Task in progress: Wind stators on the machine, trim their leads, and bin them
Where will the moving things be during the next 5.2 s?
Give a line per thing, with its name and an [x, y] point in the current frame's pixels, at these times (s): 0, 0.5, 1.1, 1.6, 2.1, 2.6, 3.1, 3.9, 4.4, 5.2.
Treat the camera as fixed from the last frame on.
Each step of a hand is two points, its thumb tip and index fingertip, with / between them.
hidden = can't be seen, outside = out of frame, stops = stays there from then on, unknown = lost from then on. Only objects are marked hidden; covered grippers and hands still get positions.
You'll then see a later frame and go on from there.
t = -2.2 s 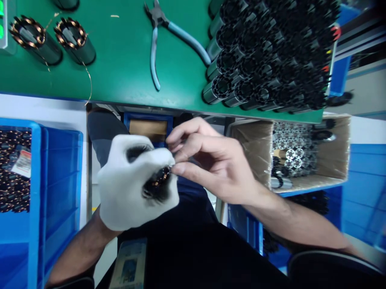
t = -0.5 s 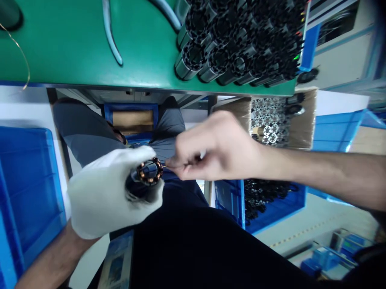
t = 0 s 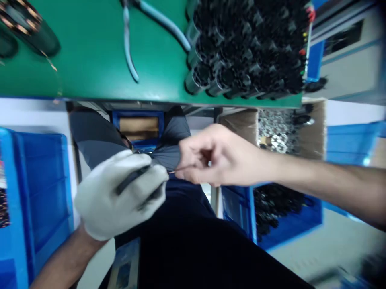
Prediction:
copper-wound stator: [131, 134] [95, 70] [97, 62] stops
copper-wound stator: outside outside outside [153, 150] [186, 116] [168, 145] [163, 162] [148, 162] [139, 163] [148, 171]
right hand: [178, 181]/[193, 185] [163, 176]/[149, 169] [173, 196]/[155, 187] [164, 149]/[139, 95] [202, 104]/[175, 92] [161, 159]/[160, 118] [159, 179]/[147, 133] [170, 150]/[172, 149] [156, 172]/[161, 163] [154, 172]/[162, 167]

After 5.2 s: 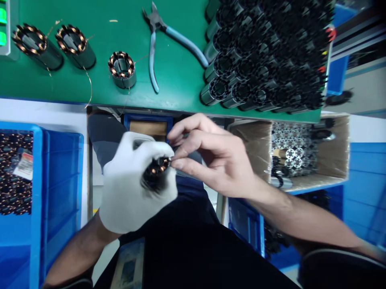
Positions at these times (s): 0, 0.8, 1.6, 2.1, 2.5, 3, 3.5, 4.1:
copper-wound stator: [157, 173] [168, 187] [172, 187] [170, 188] [138, 181] [94, 183] [100, 172] [129, 169]
blue-handled wire cutters: [158, 26] [158, 26] [158, 26] [158, 26] [158, 26] outside [289, 135] [166, 166]
left hand: [170, 159]/[170, 154] [173, 182]/[186, 172] [174, 178]/[182, 167] [178, 183]/[185, 185] [147, 177]/[145, 172] [109, 176]/[103, 182] [124, 166]/[105, 173] [144, 163]/[137, 163]
right hand: [168, 173]/[174, 170] [201, 188]/[196, 181] [184, 191]/[209, 191] [187, 193]/[197, 190] [182, 140]/[209, 148] outside [206, 161]/[197, 150] [173, 182]/[144, 162]

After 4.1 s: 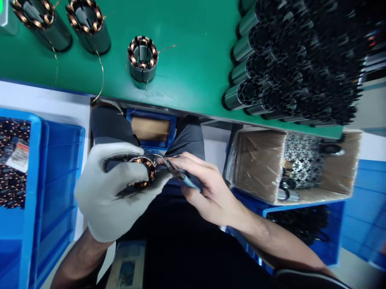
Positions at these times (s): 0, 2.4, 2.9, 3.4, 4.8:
copper-wound stator: [139, 173] outside [54, 233] hidden hidden
copper-wound stator: [42, 24] [42, 24] [42, 24] [42, 24] [129, 176]
blue-handled wire cutters: [178, 173] [166, 152] hidden hidden [172, 172]
left hand: [154, 167]/[149, 168] [14, 231]/[9, 230] [61, 236]/[66, 232] [43, 241]/[54, 231] [152, 166]/[137, 170]
right hand: [184, 190]/[156, 167] [162, 164]/[161, 152] unknown

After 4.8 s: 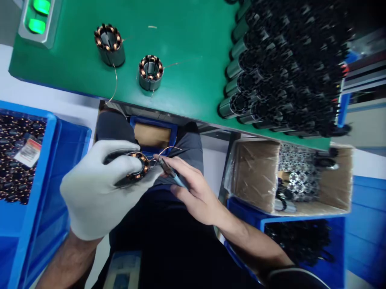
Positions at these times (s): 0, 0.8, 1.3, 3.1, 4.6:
copper-wound stator: [133, 168] [132, 153] [150, 149] [30, 233] hidden
copper-wound stator: [110, 45] [110, 45] [110, 45] hidden [137, 169]
blue-handled wire cutters: [171, 171] [168, 161] [166, 165] [161, 156] [175, 173]
left hand: [153, 163]/[140, 165] [138, 157]/[136, 154] [155, 151]/[147, 152] [41, 234]/[38, 222] [159, 167]/[145, 168]
right hand: [174, 185]/[154, 158] [169, 172]/[156, 147] [162, 167]/[159, 145] [158, 162]/[158, 150] [176, 189]/[158, 158]

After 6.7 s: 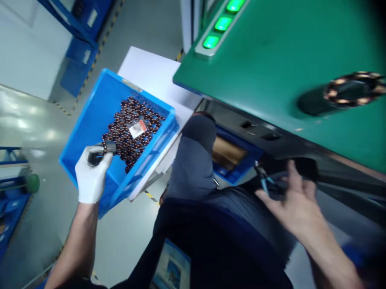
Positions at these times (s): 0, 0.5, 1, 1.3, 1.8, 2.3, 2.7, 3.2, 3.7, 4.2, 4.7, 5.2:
copper-wound stator: [341, 94] [341, 94] [341, 94] [336, 84] [278, 191] [254, 191] [258, 198] [251, 186] [285, 181] [289, 183] [165, 150] [111, 162]
copper-wound stator: [107, 148] [117, 168] hidden hidden hidden hidden hidden hidden hidden hidden hidden hidden
blue-handled wire cutters: [263, 178] [271, 168] [255, 175] [276, 199] [328, 239] [289, 222] [302, 229] [302, 219] [294, 210] [301, 210] [256, 178] [237, 176]
left hand: [112, 152]/[102, 154] [122, 169]/[120, 165] [153, 155]/[133, 130] [325, 106]/[358, 61] [291, 199]/[314, 189] [278, 206]/[269, 196] [284, 205]/[270, 200] [275, 210]/[269, 196] [302, 191]/[282, 185] [302, 193]/[285, 189] [166, 156]/[161, 150] [119, 162]/[115, 164]
right hand: [257, 187]/[284, 158] [249, 165]/[241, 162] [241, 187]/[240, 168] [262, 214]/[249, 177] [301, 250]/[323, 204] [273, 243]/[284, 195] [284, 246]/[295, 198] [290, 236]/[288, 189] [274, 211]/[306, 184] [278, 208]/[330, 189] [251, 188]/[272, 163] [232, 182]/[242, 160]

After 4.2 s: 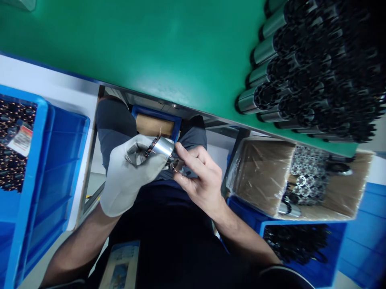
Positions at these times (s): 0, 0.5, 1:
copper-wound stator: [162, 148] [53, 166] [13, 211]
blue-handled wire cutters: [177, 164] [171, 147] [161, 152]
left hand: [168, 153]/[161, 154] [31, 179]/[38, 169] [24, 204]/[17, 211]
right hand: [173, 167]/[177, 142] [169, 157]/[176, 131] [158, 158]/[160, 137]

